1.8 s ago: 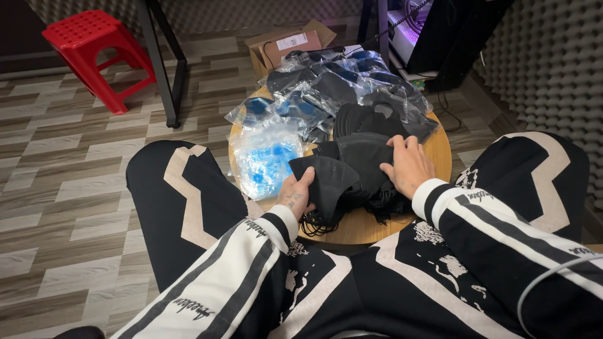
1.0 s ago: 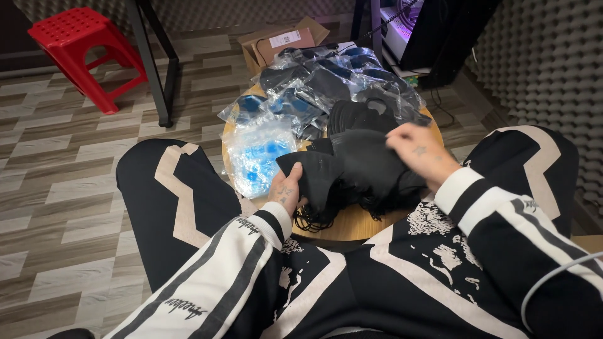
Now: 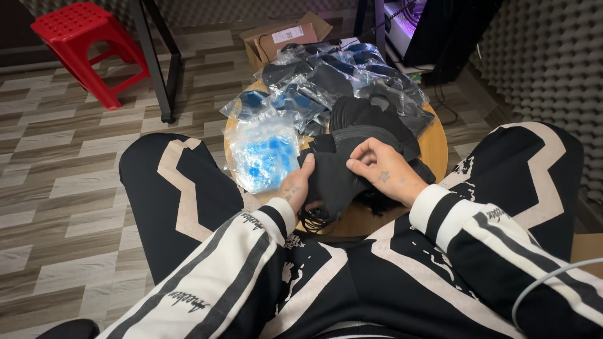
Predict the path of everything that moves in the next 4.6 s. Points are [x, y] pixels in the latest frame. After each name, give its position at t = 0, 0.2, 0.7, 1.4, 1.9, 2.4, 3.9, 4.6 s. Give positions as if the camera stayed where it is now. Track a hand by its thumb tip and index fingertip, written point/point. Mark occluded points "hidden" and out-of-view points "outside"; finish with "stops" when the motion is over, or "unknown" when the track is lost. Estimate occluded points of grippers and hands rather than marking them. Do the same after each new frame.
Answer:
stack of black face masks: [327, 186] [330, 183] [329, 179] [327, 180] [320, 180] [322, 181] [318, 178] [327, 187]
black face mask: hidden hidden hidden hidden [359, 153] [359, 153] [372, 158] [334, 179]
left hand: [317, 146]/[309, 166] [320, 147]/[312, 166] [298, 139]/[314, 134] [321, 158]/[317, 166] [310, 160]/[306, 168] [311, 158]/[306, 167] [303, 162]/[303, 170] [328, 160]/[326, 167]
right hand: [352, 163]/[354, 159] [349, 162]/[346, 166] [351, 157]/[341, 165] [348, 159]/[343, 161] [368, 157]/[366, 154] [371, 168]/[369, 160] [392, 138]/[393, 138] [355, 163]/[359, 162]

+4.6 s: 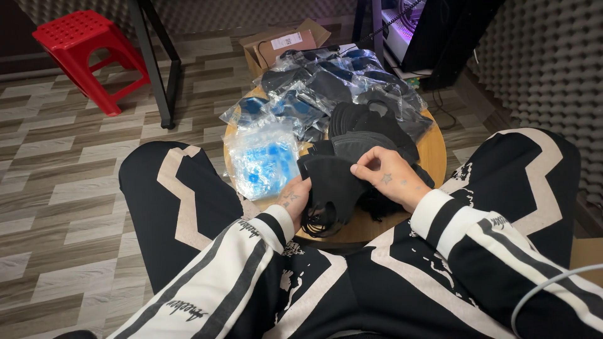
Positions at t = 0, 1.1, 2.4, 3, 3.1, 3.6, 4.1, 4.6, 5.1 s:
stack of black face masks: [326, 193] [331, 185] [320, 187] [321, 186] [320, 185] [315, 182] [320, 193] [326, 190] [329, 185]
black face mask: hidden hidden [358, 159] [358, 159] [359, 159] [370, 158] [326, 183] stops
left hand: [327, 166]/[325, 173] [300, 149]/[317, 145] [310, 168]/[301, 176] [309, 168]/[300, 176] [308, 168]/[299, 176] [301, 165]/[296, 171] [320, 163]/[312, 168] [313, 152]/[312, 172] [297, 147]/[314, 143]
right hand: [354, 170]/[358, 168] [347, 166]/[340, 176] [367, 180]/[363, 170] [378, 158]/[374, 144] [378, 156]/[375, 146] [394, 138]/[392, 135] [345, 170]/[345, 163] [351, 166]/[353, 160] [349, 163]/[343, 169]

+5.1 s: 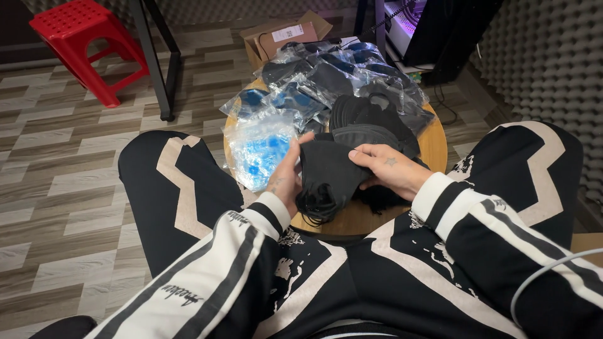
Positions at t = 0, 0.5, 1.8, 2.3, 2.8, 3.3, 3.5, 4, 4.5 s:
stack of black face masks: [329, 177] [329, 177] [322, 177] [322, 178] [317, 174] [315, 176] [314, 174] [298, 163] [315, 170]
black face mask: hidden hidden [358, 152] [364, 153] [370, 158] [362, 181] [363, 179] [355, 153] [342, 171]
left hand: [298, 138]/[314, 135] [299, 138]/[317, 136] [310, 158]/[304, 164] [309, 156]/[303, 165] [304, 154]/[300, 161] [306, 153]/[301, 161] [307, 151]/[300, 159] [284, 142]/[282, 149] [305, 139]/[302, 148]
right hand: [349, 154]/[343, 161] [347, 154]/[340, 164] [373, 158]/[376, 148] [392, 141]/[389, 133] [394, 145]/[391, 142] [379, 165]/[371, 165] [376, 165]/[369, 165] [372, 128]/[363, 125] [368, 155]/[366, 150]

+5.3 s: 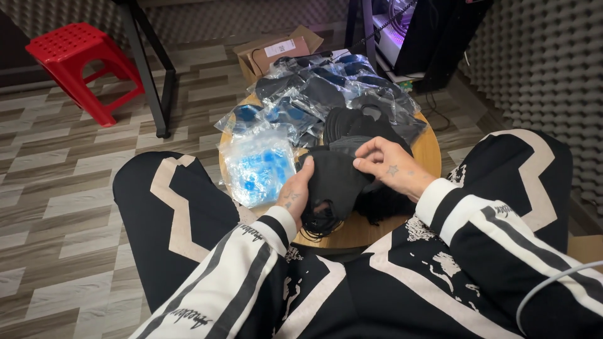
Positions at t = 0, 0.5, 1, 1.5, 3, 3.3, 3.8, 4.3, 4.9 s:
stack of black face masks: [328, 188] [327, 183] [328, 183] [313, 190] [310, 187] [320, 194] [323, 195] stops
black face mask: hidden hidden hidden [355, 162] [349, 178] [328, 184] [331, 187] [330, 188] hidden
left hand: [310, 150]/[315, 167] [296, 147]/[312, 140] [304, 144]/[320, 151] [299, 172]/[295, 179] [301, 168]/[298, 175] [324, 171]/[318, 178] [305, 150]/[309, 175] [308, 157]/[315, 163] [304, 151]/[319, 156]
right hand: [357, 164]/[358, 156] [350, 161]/[345, 174] [348, 158]/[345, 168] [365, 164]/[366, 161] [373, 157]/[366, 156] [350, 172]/[350, 166] [350, 173]/[352, 167] [345, 171]/[342, 180] [342, 169]/[339, 177]

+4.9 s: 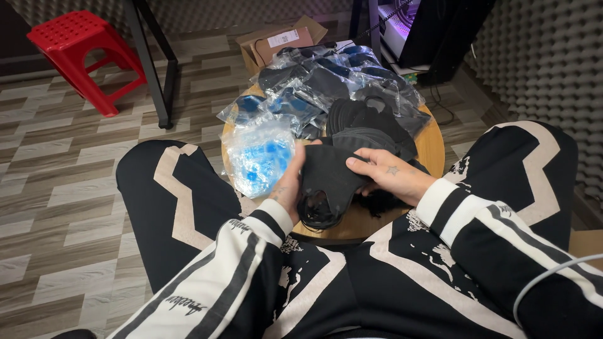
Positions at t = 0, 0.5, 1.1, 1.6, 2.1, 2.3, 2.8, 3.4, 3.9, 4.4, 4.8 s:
stack of black face masks: [329, 182] [318, 181] [323, 182] [319, 182] [317, 185] [322, 188] [331, 188] [332, 184] [331, 181] [318, 184] [319, 183]
black face mask: hidden [356, 153] [356, 153] [369, 146] [341, 181] [328, 179] [338, 180] [336, 180] hidden hidden hidden
left hand: [308, 141]/[323, 147] [304, 162]/[302, 170] [311, 162]/[306, 171] [303, 162]/[301, 170] [306, 157]/[302, 165] [321, 157]/[315, 164] [320, 153]/[321, 168] [314, 142]/[318, 162] [300, 137]/[322, 137] [303, 167]/[304, 176] [305, 164]/[301, 174]
right hand: [346, 160]/[343, 168] [364, 153]/[370, 143] [373, 160]/[384, 140] [395, 128]/[393, 124] [366, 160]/[358, 159] [355, 168]/[353, 164] [357, 165]/[360, 164] [352, 165]/[348, 174] [350, 161]/[345, 174] [360, 164]/[364, 164] [368, 167]/[368, 161]

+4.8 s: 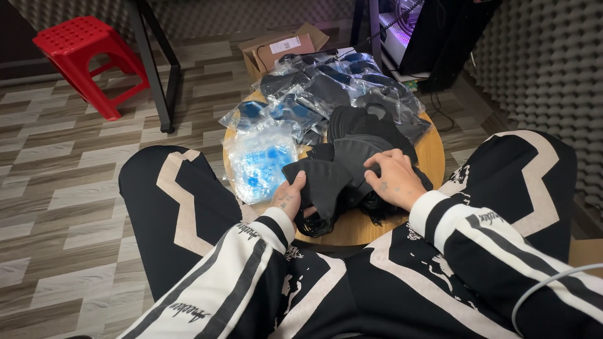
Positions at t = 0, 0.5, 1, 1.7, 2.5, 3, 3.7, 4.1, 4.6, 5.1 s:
stack of black face masks: [319, 188] [321, 189] [314, 187] [324, 191] [333, 190] [333, 189] [326, 187] [322, 187] stops
black face mask: [356, 159] [356, 159] [371, 147] [331, 183] [336, 185] [334, 183] hidden hidden hidden hidden
left hand: [305, 169]/[302, 179] [309, 169]/[302, 178] [298, 167]/[295, 175] [320, 163]/[318, 171] [318, 156]/[320, 170] [305, 149]/[323, 145] [314, 168]/[311, 176] [308, 167]/[302, 175] stops
right hand: [368, 173]/[368, 167] [366, 167]/[370, 159] [398, 132]/[394, 125] [356, 170]/[359, 166] [353, 169]/[348, 175] [352, 168]/[345, 178] [349, 167]/[350, 169] [364, 179]/[366, 170] [366, 175]/[369, 165] [380, 151]/[377, 145]

